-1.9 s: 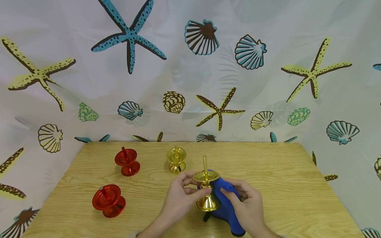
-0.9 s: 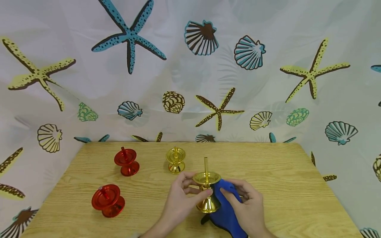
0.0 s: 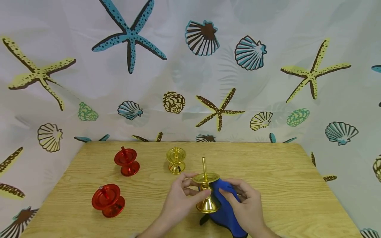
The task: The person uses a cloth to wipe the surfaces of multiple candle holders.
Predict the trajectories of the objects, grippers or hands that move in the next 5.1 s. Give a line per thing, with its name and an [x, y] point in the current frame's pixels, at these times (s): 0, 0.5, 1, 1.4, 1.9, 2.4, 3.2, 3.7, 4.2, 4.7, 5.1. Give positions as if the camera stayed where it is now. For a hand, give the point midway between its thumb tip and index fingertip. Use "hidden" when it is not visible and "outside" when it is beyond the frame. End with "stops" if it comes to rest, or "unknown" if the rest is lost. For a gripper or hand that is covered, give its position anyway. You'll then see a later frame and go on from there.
gold candle holder: [207, 190] [205, 187] [206, 188] [206, 187] [208, 189] [206, 189] [207, 189] [207, 192] [204, 192] [188, 193] [178, 194]
blue cloth with black trim: [226, 208] [229, 203] [227, 207] [227, 207] [226, 207] [227, 205] [228, 205] [228, 207] [229, 206] [242, 203] [251, 203]
left hand: [194, 174] [193, 172] [193, 173] [193, 171] [196, 173] [193, 174] [196, 173] [196, 176] [193, 177] [179, 178] [172, 180]
right hand: [209, 179] [214, 181] [210, 178] [210, 176] [211, 177] [211, 181] [212, 180] [211, 181] [216, 183] [231, 177] [240, 176]

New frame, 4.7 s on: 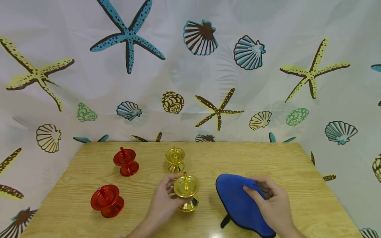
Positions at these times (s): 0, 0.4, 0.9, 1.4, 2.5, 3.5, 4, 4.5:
gold candle holder: [187, 193] [178, 194] [175, 196] [173, 197] stops
gold candle holder: [175, 160] [175, 160] [175, 160] [175, 160] [175, 160] [176, 159] [173, 159] [168, 149]
blue cloth with black trim: [241, 203] [251, 204] [252, 204] [251, 205] [251, 204] [250, 203] stops
left hand: [178, 179] [171, 180] [168, 182] [163, 184] [159, 154] [167, 153] [166, 152] [161, 143]
right hand: [230, 177] [240, 176] [241, 176] [239, 176] [239, 176] [238, 175] stops

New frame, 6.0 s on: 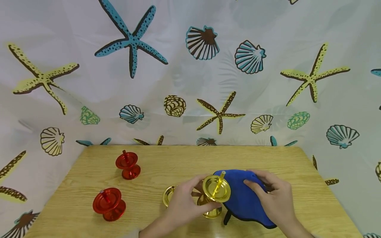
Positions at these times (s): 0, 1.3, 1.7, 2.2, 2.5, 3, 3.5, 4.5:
gold candle holder: [215, 194] [213, 199] [213, 200] [212, 197] [217, 204] [214, 198] [212, 201] [217, 205]
blue cloth with black trim: [243, 198] [235, 210] [235, 218] [233, 204] [234, 199] [235, 208] [234, 217] [247, 209]
left hand: [205, 183] [205, 188] [205, 189] [204, 188] [208, 193] [205, 188] [205, 191] [206, 193]
right hand: [230, 171] [213, 195] [208, 194] [218, 196] [223, 190] [218, 194] [210, 191] [231, 180]

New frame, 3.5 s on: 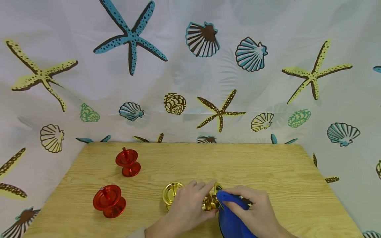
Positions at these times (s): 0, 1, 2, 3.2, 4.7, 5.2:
gold candle holder: [212, 199] [216, 203] [214, 208] stops
blue cloth with black trim: [233, 216] [247, 208] [230, 195] [231, 203] [231, 208] [245, 213]
left hand: [205, 189] [206, 191] [207, 197] [206, 195] [206, 197] [204, 195]
right hand: [209, 189] [231, 178] [215, 201] [213, 197] [214, 201] [225, 185]

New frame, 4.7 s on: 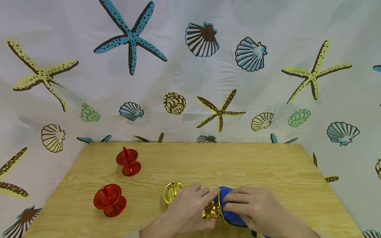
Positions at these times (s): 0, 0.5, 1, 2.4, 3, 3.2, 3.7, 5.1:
gold candle holder: [214, 208] [213, 206] [214, 201] [212, 201] [209, 197] [210, 191] stops
blue cloth with black trim: [231, 207] [245, 212] [241, 206] [235, 215] [238, 211] [234, 210] [233, 204] [229, 211]
left hand: [206, 197] [204, 194] [204, 189] [203, 190] [200, 184] [200, 178] stops
right hand: [214, 200] [224, 184] [226, 176] [213, 194] [224, 189] [223, 186] [219, 183] [211, 184]

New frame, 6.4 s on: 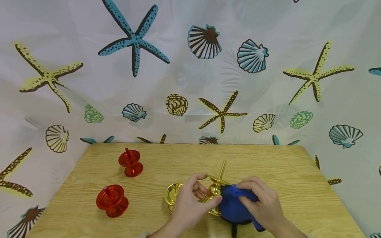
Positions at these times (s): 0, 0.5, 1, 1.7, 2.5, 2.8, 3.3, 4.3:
gold candle holder: [215, 189] [214, 188] [211, 191] [212, 187] [217, 195] [219, 197] [220, 201] [210, 196]
blue cloth with black trim: [235, 206] [233, 211] [229, 215] [233, 213] [249, 198] [246, 191] [238, 189] [233, 180]
left hand: [203, 178] [202, 178] [201, 180] [201, 182] [205, 189] [205, 189] [207, 194] [203, 189]
right hand: [222, 183] [216, 183] [206, 183] [220, 187] [233, 168] [230, 166] [215, 177] [211, 199]

